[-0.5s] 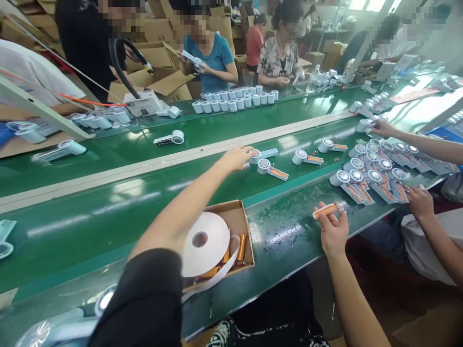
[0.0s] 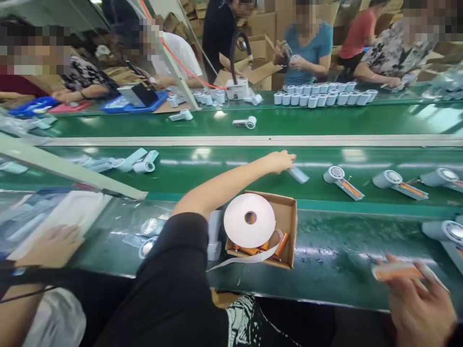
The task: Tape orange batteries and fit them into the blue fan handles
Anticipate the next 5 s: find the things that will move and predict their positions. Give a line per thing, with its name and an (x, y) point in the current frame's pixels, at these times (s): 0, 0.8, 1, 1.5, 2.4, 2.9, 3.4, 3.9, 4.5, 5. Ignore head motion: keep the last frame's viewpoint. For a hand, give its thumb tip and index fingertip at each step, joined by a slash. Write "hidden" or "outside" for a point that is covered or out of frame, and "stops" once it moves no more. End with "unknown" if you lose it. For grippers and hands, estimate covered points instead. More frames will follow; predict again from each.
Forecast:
light blue handheld fan body: (295, 172) (290, 178) (289, 178) (307, 187) stops
white tape roll: (250, 221) (250, 221) (250, 221) (247, 220) (241, 219) (237, 219) (244, 221) (248, 225) stops
orange battery: hidden hidden hidden hidden hidden (292, 222) (297, 227) (292, 229) (293, 233) (302, 237)
left hand: (280, 171)/(290, 172) (290, 173)/(290, 172) (293, 171)/(294, 170) (234, 245)/(250, 229) unknown

